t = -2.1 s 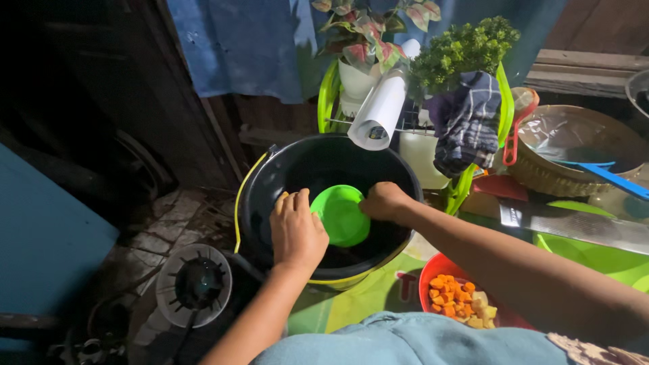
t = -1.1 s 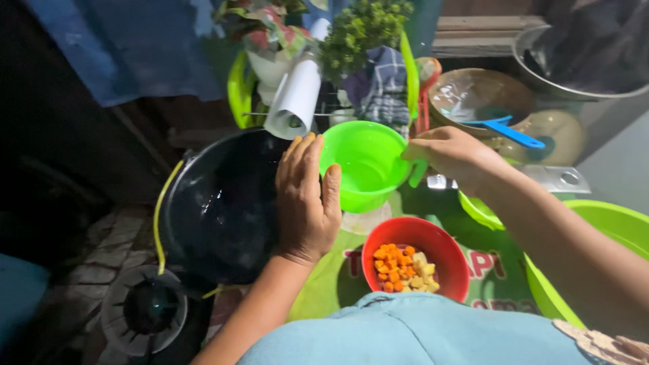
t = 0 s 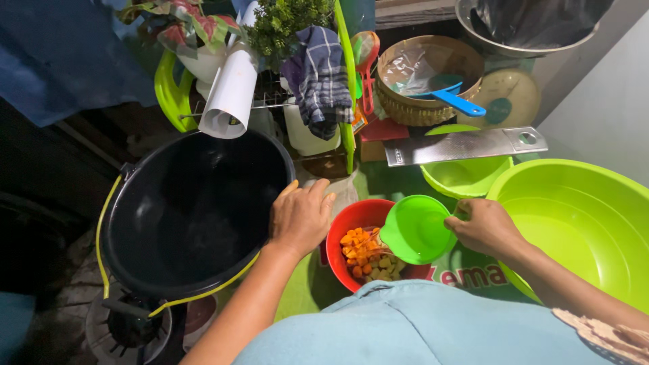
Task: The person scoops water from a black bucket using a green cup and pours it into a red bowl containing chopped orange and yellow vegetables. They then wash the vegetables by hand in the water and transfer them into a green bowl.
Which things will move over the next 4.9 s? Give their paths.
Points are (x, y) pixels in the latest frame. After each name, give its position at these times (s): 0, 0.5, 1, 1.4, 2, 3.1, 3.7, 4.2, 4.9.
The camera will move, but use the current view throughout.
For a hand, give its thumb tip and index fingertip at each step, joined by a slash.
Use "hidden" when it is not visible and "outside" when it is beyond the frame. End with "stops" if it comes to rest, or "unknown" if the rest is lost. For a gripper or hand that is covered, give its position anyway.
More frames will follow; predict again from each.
green plastic measuring cup: (419, 229) (421, 224) (417, 220) (413, 216) (404, 207) (269, 160) (224, 194) (233, 212) (225, 180)
left hand: (331, 196)/(326, 187) (334, 197)/(329, 188) (337, 200)/(332, 189) (337, 201)/(333, 192) (337, 201)/(332, 192) (262, 219)/(260, 213) (235, 237)/(229, 231) (237, 234)/(232, 227) (233, 227)/(188, 208)
right hand: (446, 220)/(461, 206) (450, 217)/(460, 208) (440, 217)/(454, 214) (432, 222)/(443, 214) (422, 238)/(427, 230) (315, 159)/(320, 152) (245, 212)/(247, 204) (253, 221)/(261, 210) (258, 155)/(261, 162)

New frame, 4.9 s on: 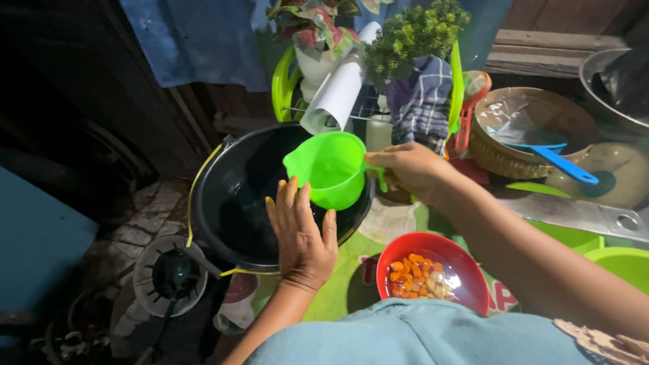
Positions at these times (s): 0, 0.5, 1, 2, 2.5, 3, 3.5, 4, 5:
green plastic measuring cup: (330, 170) (445, 189) (482, 251) (497, 246) (472, 181) (354, 156) (349, 176) (351, 184) (351, 184)
left hand: (333, 213)/(305, 184) (394, 219)/(393, 185) (418, 259)/(418, 238) (422, 266)/(424, 243) (439, 211)/(440, 185) (356, 195)/(347, 172) (355, 201)/(343, 182) (400, 206)/(412, 187) (444, 303)/(441, 259)
right hand: (368, 156)/(365, 164) (511, 183)/(496, 187) (517, 255)/(522, 260) (506, 282)/(515, 276) (539, 194)/(519, 197) (398, 161)/(392, 167) (385, 176)/(385, 179) (441, 213)/(440, 213) (460, 313)/(459, 256)

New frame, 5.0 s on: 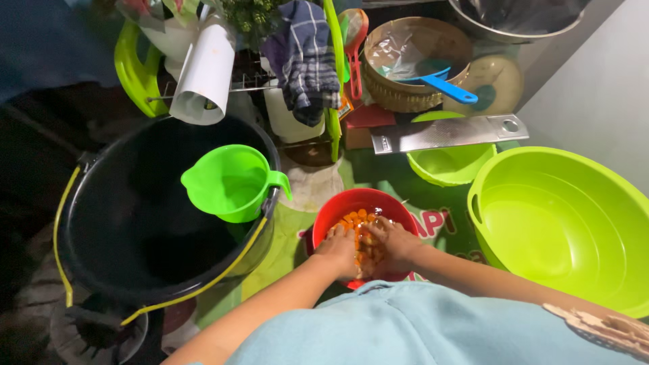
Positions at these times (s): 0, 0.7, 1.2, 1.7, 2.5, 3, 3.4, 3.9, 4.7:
left hand: (359, 276)/(349, 231) (359, 275)/(356, 241) (359, 281)/(346, 224) (360, 264)/(353, 232) (356, 268)/(354, 228) (360, 248)/(345, 213) (358, 266)/(350, 226) (360, 242)/(344, 217) (360, 247)/(344, 234)
right hand: (375, 280)/(365, 222) (372, 256)/(370, 248) (381, 275)/(349, 217) (364, 254)/(362, 233) (368, 268)/(366, 230) (364, 243)/(357, 204) (366, 266)/(357, 218) (367, 236)/(365, 213) (367, 251)/(359, 232)

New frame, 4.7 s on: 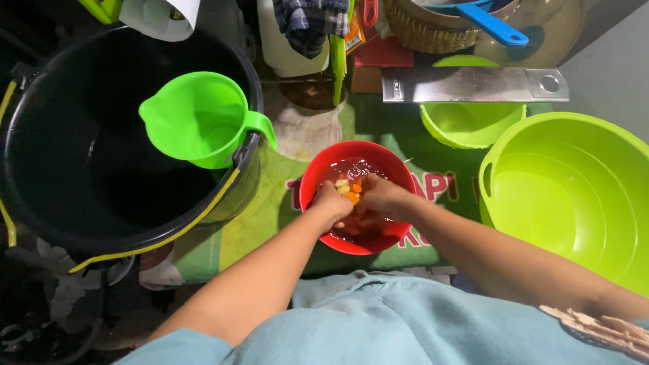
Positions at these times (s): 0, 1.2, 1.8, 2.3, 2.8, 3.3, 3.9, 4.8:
left hand: (350, 205)/(335, 187) (347, 202)/(326, 176) (344, 230)/(339, 188) (352, 200)/(328, 166) (348, 229)/(339, 191) (349, 196)/(335, 165) (351, 213)/(337, 182) (347, 223)/(339, 188)
right hand: (357, 212)/(353, 188) (362, 197)/(364, 169) (353, 222)/(355, 173) (356, 191)/(358, 163) (353, 226)/(357, 180) (355, 191)/(356, 155) (356, 218)/(355, 192) (360, 220)/(364, 190)

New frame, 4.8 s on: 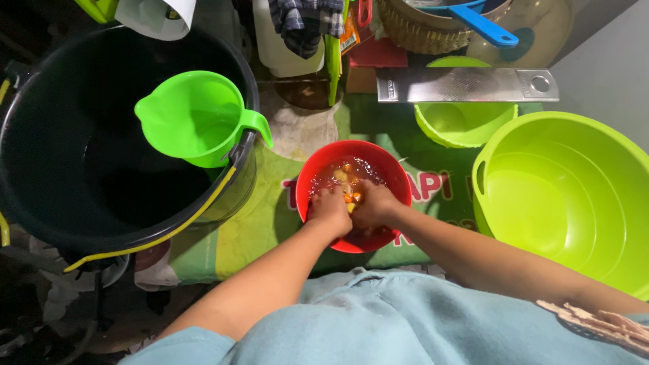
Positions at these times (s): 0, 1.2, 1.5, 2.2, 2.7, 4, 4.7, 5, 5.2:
flat metal grater: (467, 85) (467, 85) (467, 85) (467, 85) (467, 85) (571, 152) (603, 211) (626, 209) outside
left hand: (344, 224)/(336, 190) (341, 211)/(340, 199) (338, 203)/(340, 197) (341, 192)/(338, 160) (338, 190)/(336, 159) (350, 188)/(353, 171) (463, 199)/(468, 174) (539, 227)/(539, 195) (556, 232)/(549, 197)
right hand: (357, 221)/(361, 191) (371, 201)/(359, 179) (374, 194)/(360, 196) (365, 166)/(363, 165) (412, 92)/(402, 95) (573, 213)/(566, 212) (604, 284)/(596, 271) (590, 280)/(573, 259) (583, 273)/(567, 254)

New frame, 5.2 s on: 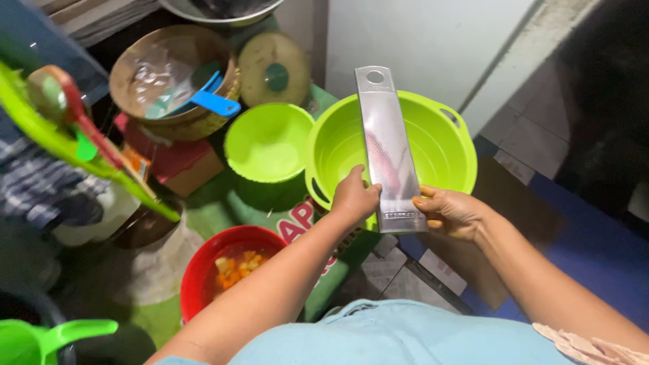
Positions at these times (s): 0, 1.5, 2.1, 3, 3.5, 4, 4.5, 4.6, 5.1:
flat metal grater: (388, 149) (424, 159) (419, 161) (426, 153) stops
left hand: (380, 186)/(360, 165) (405, 198)/(400, 177) (401, 200)/(396, 176) (349, 172)/(340, 145) (237, 251)/(224, 231) (259, 309)/(221, 273) (238, 285)/(218, 268) (240, 287)/(215, 265) (253, 301)/(230, 274)
right hand: (413, 199)/(401, 192) (438, 213)/(435, 204) (441, 215)/(442, 207) (366, 176)/(370, 168) (263, 243)/(256, 227) (269, 309)/(233, 268) (241, 278)/(237, 259) (244, 280)/(223, 242) (255, 298)/(240, 264)

